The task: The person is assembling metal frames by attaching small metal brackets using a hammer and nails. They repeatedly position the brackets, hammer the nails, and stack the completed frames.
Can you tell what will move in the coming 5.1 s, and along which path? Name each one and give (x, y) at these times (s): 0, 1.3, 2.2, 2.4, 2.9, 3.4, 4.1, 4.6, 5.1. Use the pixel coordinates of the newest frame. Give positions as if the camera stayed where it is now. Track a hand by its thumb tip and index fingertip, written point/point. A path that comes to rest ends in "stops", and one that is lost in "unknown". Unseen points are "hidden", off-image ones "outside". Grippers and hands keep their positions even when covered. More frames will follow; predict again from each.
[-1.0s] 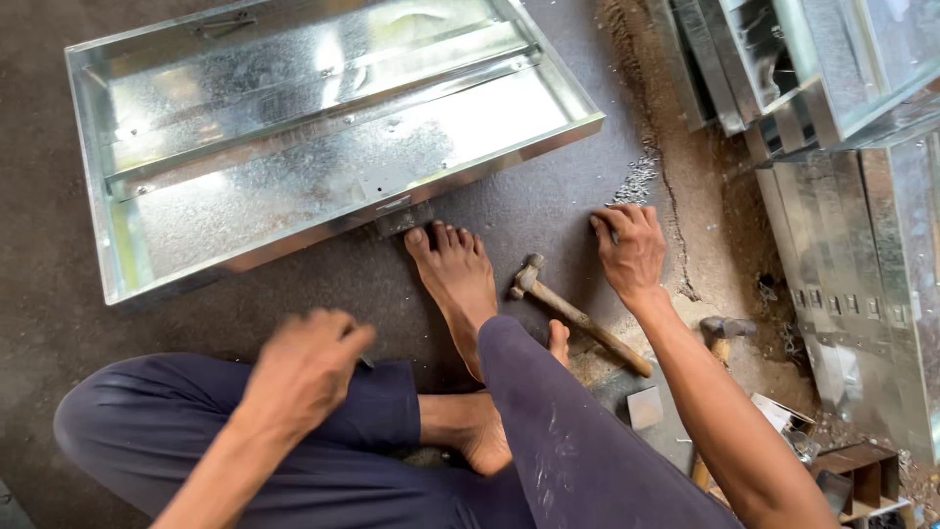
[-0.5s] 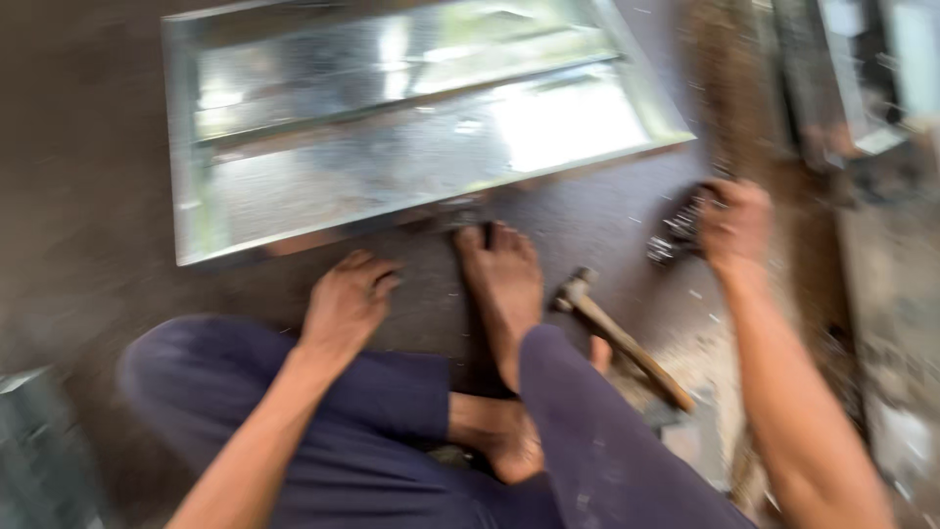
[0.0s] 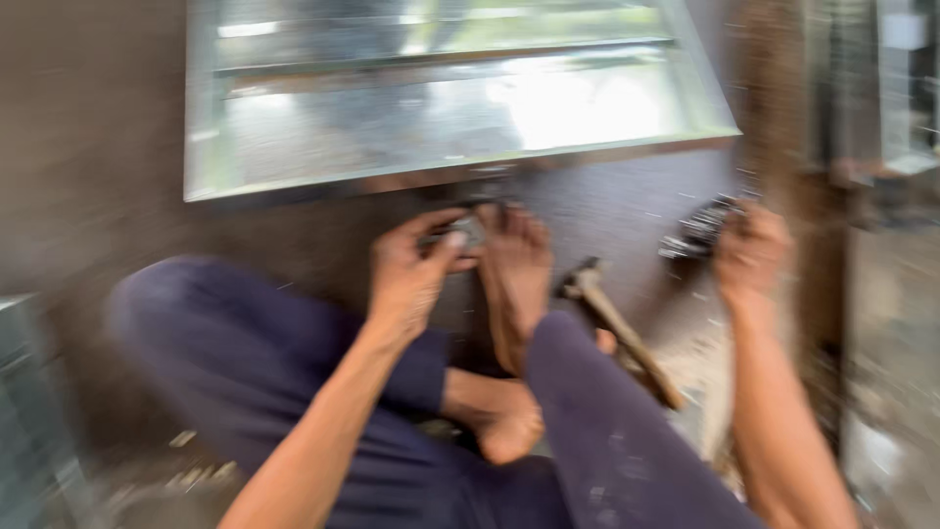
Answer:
galvanized metal tray frame: (448, 81) (448, 81) (448, 81) (448, 81) (448, 81) (448, 81) (369, 97) (379, 98) (380, 98)
small metal bracket: (467, 231) (499, 217) (494, 227) (503, 230) (504, 237) (497, 178) hidden hidden hidden
left hand: (459, 231)/(461, 210) (493, 232)/(497, 203) (496, 245)/(492, 213) (498, 252)/(500, 224) (491, 243)/(495, 220) (466, 205)/(492, 182) (370, 206)/(374, 198) (373, 210)/(379, 203) (367, 214)/(376, 207)
right hand: (732, 211)/(735, 202) (511, 242)/(514, 230) (513, 242)/(516, 227) (508, 241)/(510, 225) (509, 235)/(522, 199) (576, 225)/(583, 210) (602, 156)/(612, 122) (601, 160)/(610, 127) (598, 308)/(623, 272)

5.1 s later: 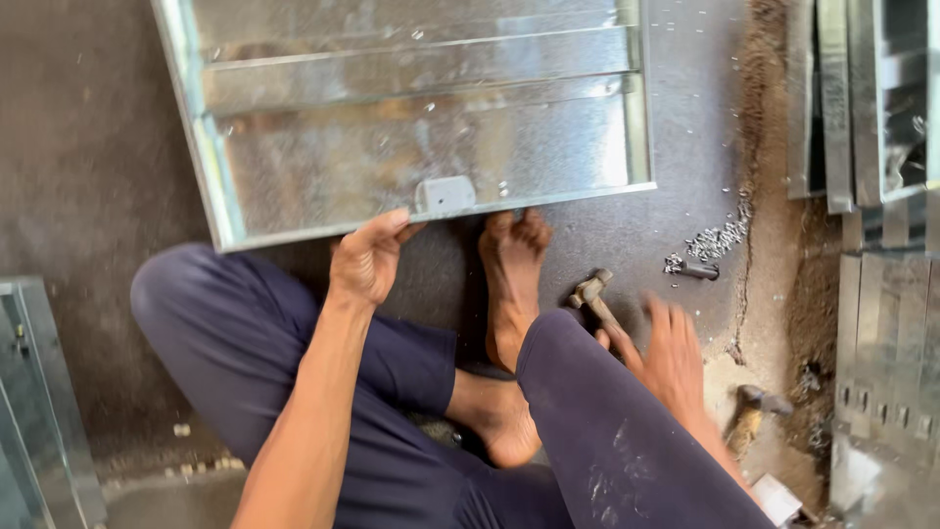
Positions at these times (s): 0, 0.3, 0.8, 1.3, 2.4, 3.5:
galvanized metal tray frame: (419, 96) (406, 108) (425, 108) (427, 117) (415, 80) outside
wooden-handled ball-peen hammer: (611, 323) (609, 349) (600, 237) (637, 231) (619, 288) (619, 288)
left hand: (396, 212)/(405, 205) (397, 213)/(404, 203) (403, 208)/(407, 201) (399, 207)/(397, 187) (402, 218)/(407, 219) (728, 287)/(730, 255)
right hand: (619, 318)/(647, 284) (632, 381)/(646, 355) (595, 296)/(591, 305) (485, 226)/(488, 220) (640, 335)/(663, 316) outside

